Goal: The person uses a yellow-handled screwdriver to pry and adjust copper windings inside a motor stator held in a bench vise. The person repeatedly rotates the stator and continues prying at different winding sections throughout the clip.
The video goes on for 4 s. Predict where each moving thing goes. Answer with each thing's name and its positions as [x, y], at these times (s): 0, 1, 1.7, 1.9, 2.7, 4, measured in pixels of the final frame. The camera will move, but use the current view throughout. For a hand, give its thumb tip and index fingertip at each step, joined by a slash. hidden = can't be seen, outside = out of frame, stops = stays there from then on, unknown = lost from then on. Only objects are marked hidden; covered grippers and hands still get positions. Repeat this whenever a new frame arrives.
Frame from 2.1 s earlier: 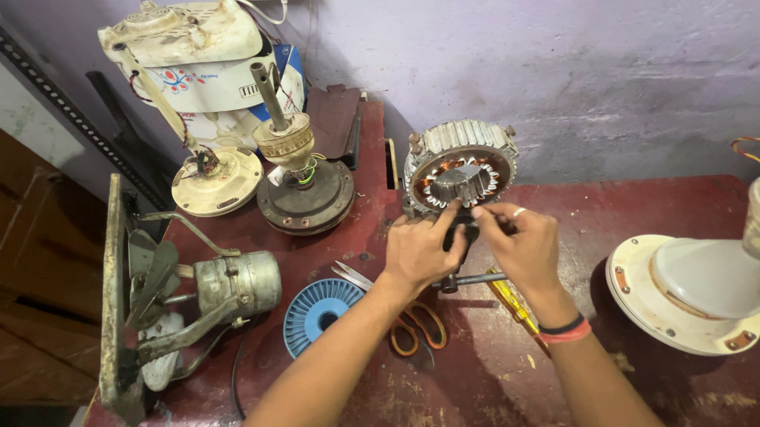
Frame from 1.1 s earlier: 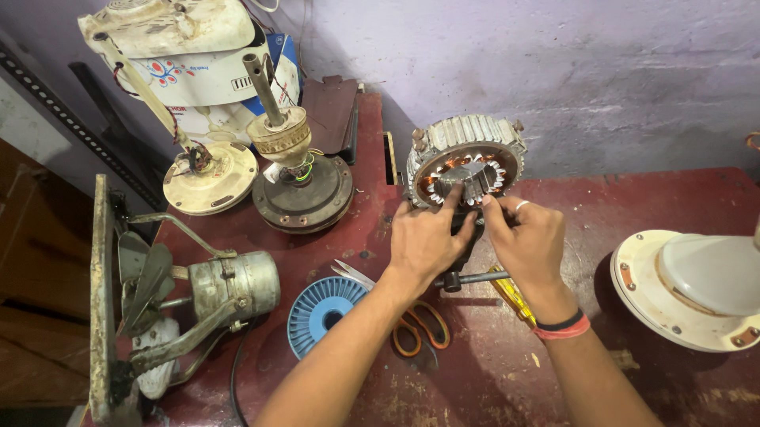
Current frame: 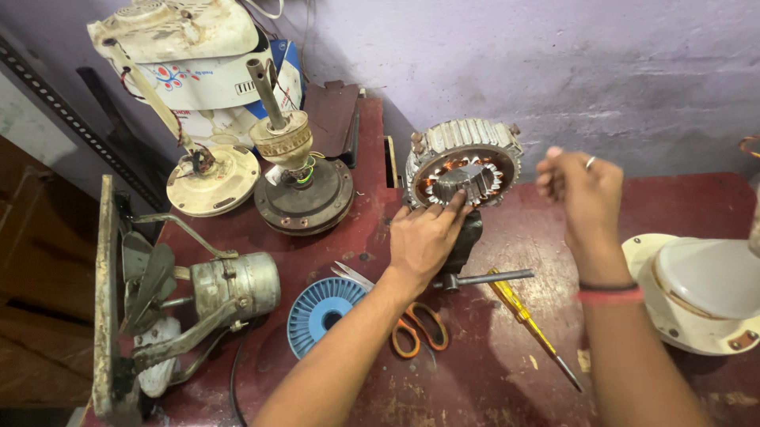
left hand: [467, 211]/[462, 193] [486, 236]/[488, 206] [494, 257]/[512, 230] [495, 258]/[516, 233] [496, 265]/[508, 248] [489, 308]/[510, 261]
right hand: [547, 155]/[539, 167] [485, 135]/[484, 151] [484, 135]/[478, 154] [482, 137]/[477, 155] [490, 198]/[479, 157] [520, 220]/[548, 167]

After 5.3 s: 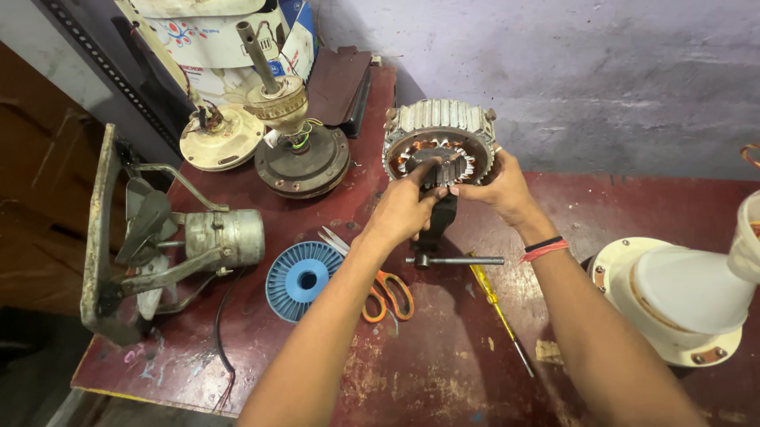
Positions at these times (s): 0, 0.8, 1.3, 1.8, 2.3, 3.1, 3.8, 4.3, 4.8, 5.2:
yellow-handled screwdriver: [498, 308] [498, 308] [498, 308] [498, 308] [498, 308] [498, 308] [495, 309] [618, 330] [483, 262] [480, 258]
left hand: [445, 192]/[439, 157] [445, 189]/[438, 156] [439, 189]/[434, 154] [441, 193]/[436, 158] [438, 190]/[434, 158] [443, 189]/[437, 156] [408, 219]/[407, 205] [427, 203]/[431, 188] stops
right hand: [454, 190]/[460, 148] [452, 188]/[462, 140] [454, 189]/[480, 151] [475, 262]/[474, 260] [500, 216]/[536, 158] [451, 186]/[458, 149] [493, 325]/[505, 314] [551, 280]/[562, 284] [455, 224]/[463, 221] [454, 222]/[461, 219]

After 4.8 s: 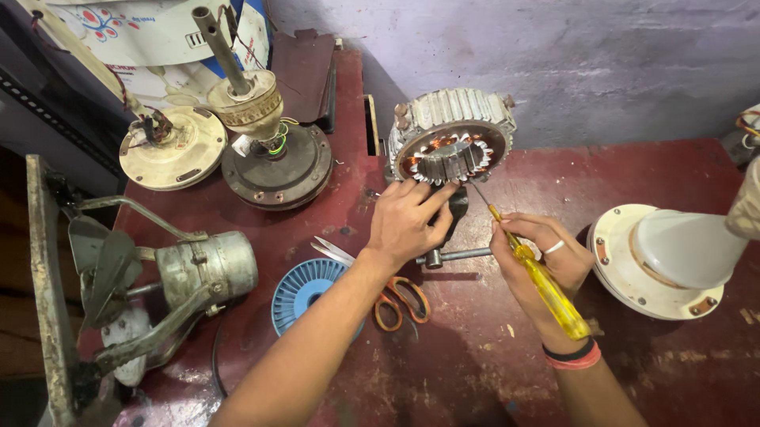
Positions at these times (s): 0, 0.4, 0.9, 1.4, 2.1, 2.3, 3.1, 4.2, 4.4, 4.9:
yellow-handled screwdriver: [530, 261] [523, 256] [525, 255] [515, 261] [493, 241] [492, 240] [517, 279] [486, 257] [482, 255] [478, 252]
left hand: [446, 204]/[454, 185] [444, 205]/[454, 184] [444, 205]/[454, 183] [446, 206]/[457, 187] [446, 207]/[455, 188] [445, 207]/[454, 188] [379, 185]/[380, 180] [388, 120]/[420, 117] [388, 121]/[420, 118] [388, 117]/[414, 115]
right hand: [496, 225]/[508, 222] [493, 222]/[504, 219] [495, 222]/[506, 221] [488, 225]/[497, 221] [474, 205]/[480, 203] [472, 204]/[479, 202] [486, 236]/[500, 236] [466, 225]/[477, 230] [463, 223]/[475, 229] [460, 222]/[471, 227]

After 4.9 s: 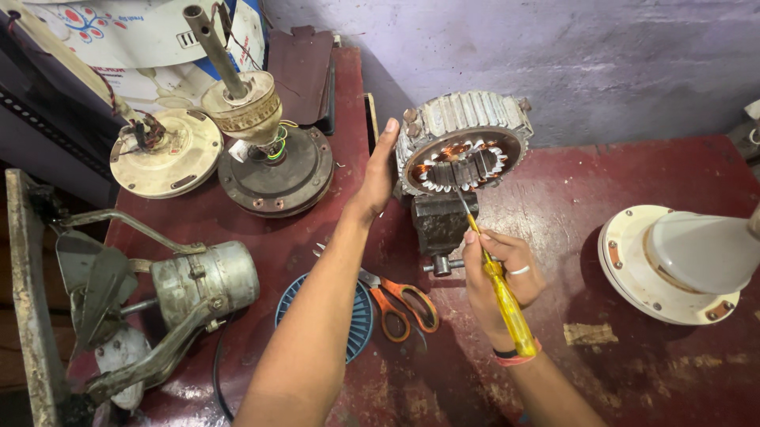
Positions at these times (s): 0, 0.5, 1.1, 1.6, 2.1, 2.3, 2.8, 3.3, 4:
yellow-handled screwdriver: [495, 273] [475, 251] [475, 252] [479, 268] [579, 297] [557, 316] [534, 329] stops
left hand: [389, 124]/[416, 119] [391, 124]/[423, 123] [393, 124]/[420, 121] [392, 120]/[424, 114] [388, 119]/[413, 117] [394, 161]/[390, 150] [495, 219]/[486, 190] [487, 227]/[488, 197] [494, 208]/[485, 190]
right hand: [470, 235]/[483, 241] [457, 214]/[465, 217] [457, 214]/[465, 221] [461, 226]/[469, 234] [555, 281]/[564, 287] [538, 302]/[553, 302] [539, 207]/[553, 157] [480, 187]/[488, 133] [490, 190]/[481, 139]

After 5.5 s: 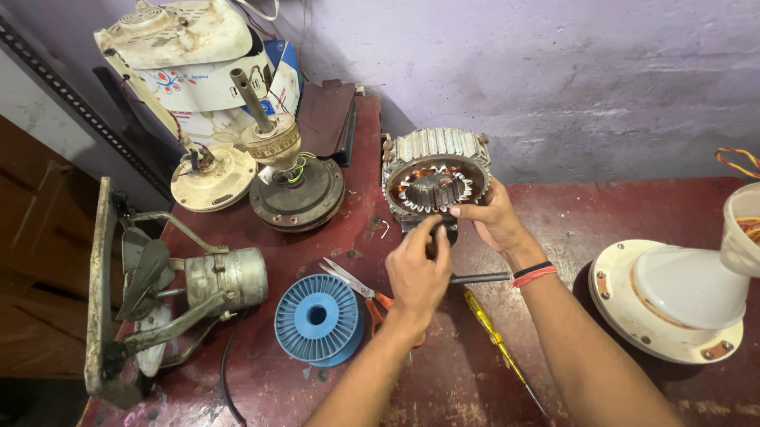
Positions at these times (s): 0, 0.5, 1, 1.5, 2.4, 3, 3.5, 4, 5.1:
left hand: [446, 230]/[441, 214] [444, 218]/[444, 209] [443, 218]/[444, 211] [448, 226]/[447, 216] [449, 216]/[446, 200] [448, 228]/[446, 208] [447, 238]/[447, 214] [442, 238]/[442, 215] [440, 214]/[440, 216]

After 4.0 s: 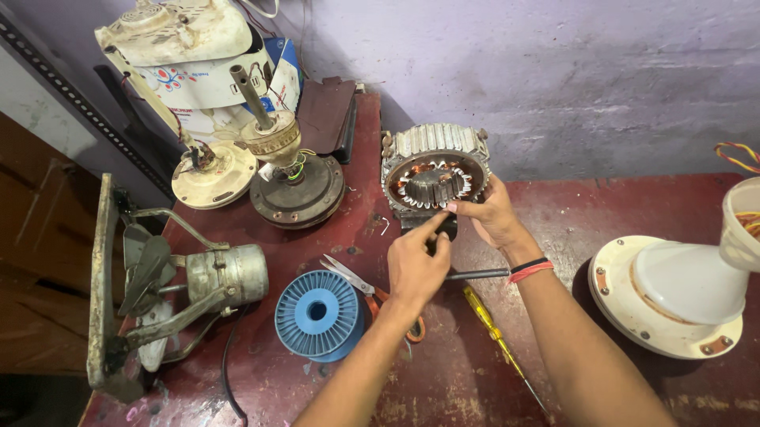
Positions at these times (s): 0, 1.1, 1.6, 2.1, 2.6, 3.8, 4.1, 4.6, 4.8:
yellow-handled screwdriver: [501, 342] [501, 342] [501, 342] [501, 342] [501, 342] [499, 344] [521, 344] [604, 282] [552, 264]
left hand: [442, 234]/[442, 212] [440, 210]/[441, 212] [441, 210]/[442, 212] [446, 217]/[442, 206] [455, 216]/[454, 201] [437, 215]/[416, 227] [434, 211]/[414, 232] [435, 216]/[422, 225] [438, 228]/[434, 199]
right hand: [449, 207]/[454, 168] [444, 207]/[450, 170] [447, 207]/[452, 169] [450, 208]/[455, 170] [452, 208]/[456, 171] [495, 351]/[522, 339] [530, 354]/[532, 346] [550, 254]/[564, 248] [522, 235]/[541, 236]

